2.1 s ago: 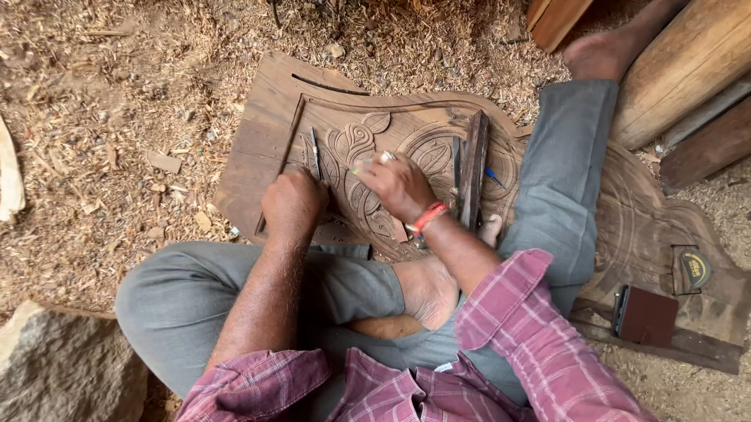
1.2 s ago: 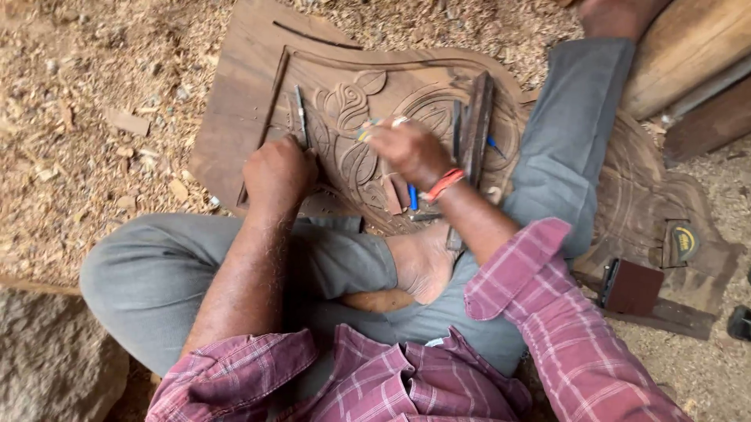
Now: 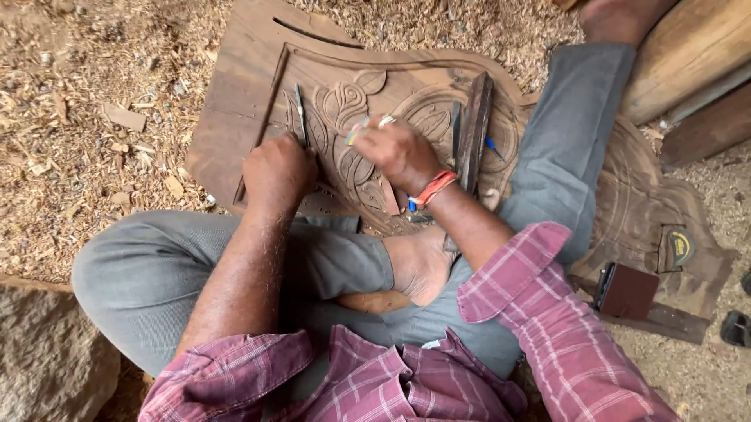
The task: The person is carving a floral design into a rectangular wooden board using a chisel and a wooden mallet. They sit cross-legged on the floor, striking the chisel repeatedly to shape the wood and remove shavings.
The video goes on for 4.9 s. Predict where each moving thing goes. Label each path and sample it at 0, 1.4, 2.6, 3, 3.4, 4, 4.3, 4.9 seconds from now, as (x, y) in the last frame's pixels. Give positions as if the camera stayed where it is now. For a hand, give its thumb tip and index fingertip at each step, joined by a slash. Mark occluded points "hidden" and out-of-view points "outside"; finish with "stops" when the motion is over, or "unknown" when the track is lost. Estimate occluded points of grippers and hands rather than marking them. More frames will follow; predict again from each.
black and yellow sandpaper scrap: (356, 134) (337, 100) (339, 99) (354, 120) (367, 140) (401, 124) stops
folded reddish-brown sandpaper: (390, 197) (390, 197) (390, 197) (390, 197) (390, 197) (386, 197) (367, 153) (321, 99)
right hand: (369, 148)/(362, 144) (345, 114)/(336, 111) (357, 101)/(348, 105) (360, 109)/(357, 115) (380, 140)/(369, 138) (377, 193)/(393, 183) (365, 156)/(368, 155) (321, 94)/(334, 98)

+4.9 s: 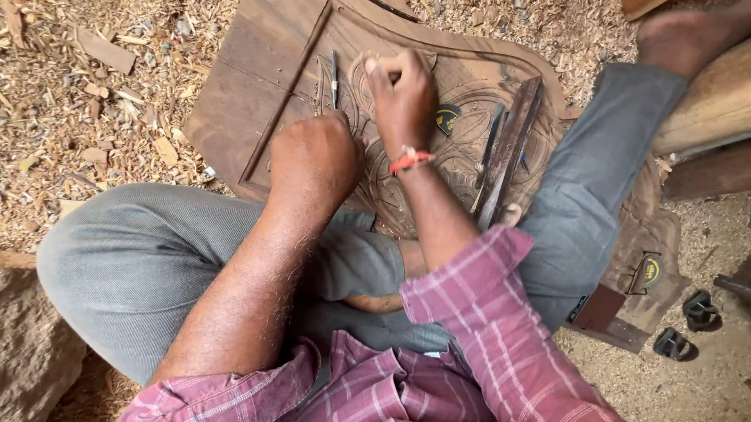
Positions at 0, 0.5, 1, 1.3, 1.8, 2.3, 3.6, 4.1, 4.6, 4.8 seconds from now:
thin metal chisel: (336, 96) (333, 94) (344, 93) (343, 95) (348, 101) (349, 101) (330, 90) (373, 91) (417, 93) (417, 88)
long dark wooden mallet stick: (508, 152) (508, 152) (508, 152) (508, 152) (508, 152) (508, 152) (508, 152) (487, 173) (515, 178) (508, 178)
folded reddish-brown sandpaper: (368, 68) (371, 65) (380, 107) (381, 77) (382, 102) (381, 102) (354, 195) stops
left hand: (351, 144)/(333, 142) (342, 145)/(336, 141) (349, 142)/(337, 143) (349, 144)/(339, 149) (360, 150)/(337, 154) (357, 150)/(335, 151) (322, 114)/(312, 104) (355, 116)/(353, 100) (409, 101)/(412, 90) (409, 94)/(411, 81)
right hand: (372, 64)/(386, 73) (370, 63)/(388, 71) (378, 85)/(393, 94) (381, 59)/(397, 65) (382, 87)/(397, 84) (387, 92)/(400, 104) (490, 171)/(505, 154) (471, 176)/(482, 142) (484, 204)/(503, 163) (479, 199)/(517, 140)

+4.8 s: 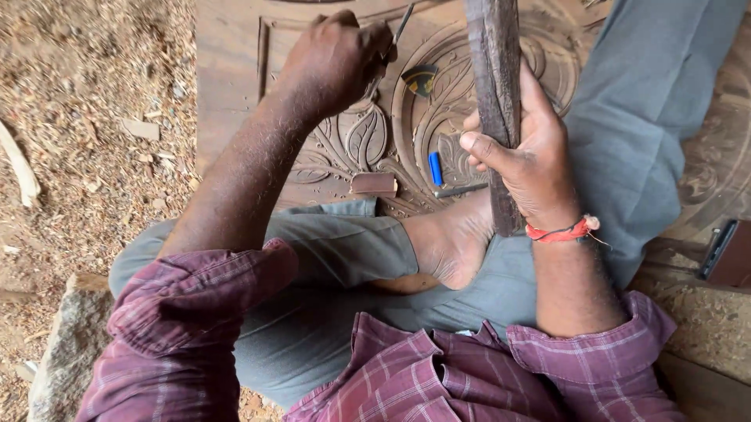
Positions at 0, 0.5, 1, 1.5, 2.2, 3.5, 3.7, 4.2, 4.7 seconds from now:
thin metal chisel: (388, 50) (387, 56) (383, 63) (387, 63) (394, 67) (406, 75) (406, 77) (406, 84) (417, 85)
long dark wooden mallet stick: (499, 100) (478, 88) (488, 85) (483, 82) (479, 86) (511, 100) (481, 100) (489, 104) (487, 108)
left hand: (383, 61)/(379, 47) (383, 62)/(382, 47) (383, 56)/(381, 45) (387, 64)/(385, 54) (388, 72)/(396, 58) (395, 80)/(407, 71) (394, 81)/(406, 72) (395, 84)/(413, 78) (433, 79)/(441, 72)
right hand: (464, 138)/(501, 50) (454, 123)/(509, 36) (459, 105)/(507, 23) (472, 105)/(523, 21) (465, 111)/(517, 38) (474, 120)/(545, 64) (456, 125)/(522, 59) (473, 128)/(544, 80) (450, 143)/(503, 99)

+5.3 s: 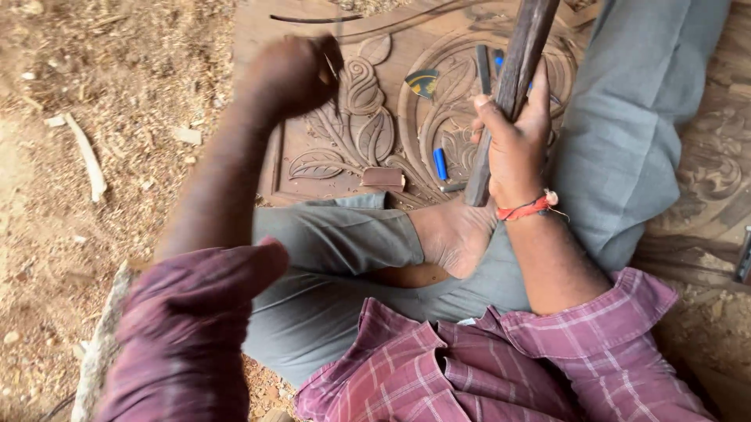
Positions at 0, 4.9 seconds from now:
right hand: (480, 101)/(530, 48) (473, 55)/(479, 31)

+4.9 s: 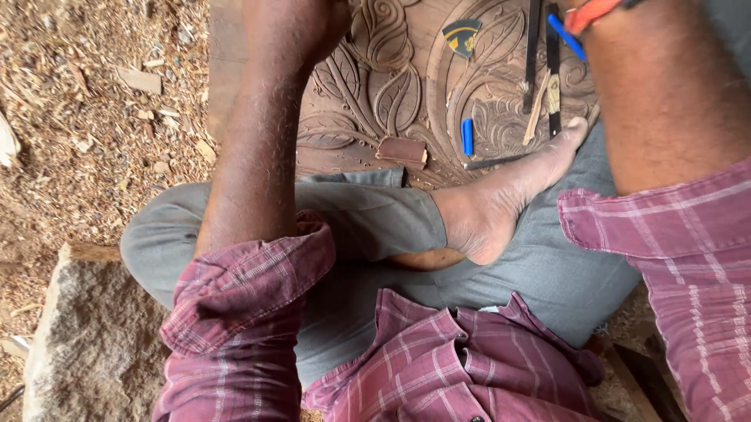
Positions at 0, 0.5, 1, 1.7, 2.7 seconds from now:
long dark wooden mallet stick: hidden hidden (554, 53) (588, 70) (572, 70)
right hand: (503, 10)/outside (503, 14)/outside (528, 62)/(527, 7) (559, 87)/(570, 40) (547, 92)/(556, 40)

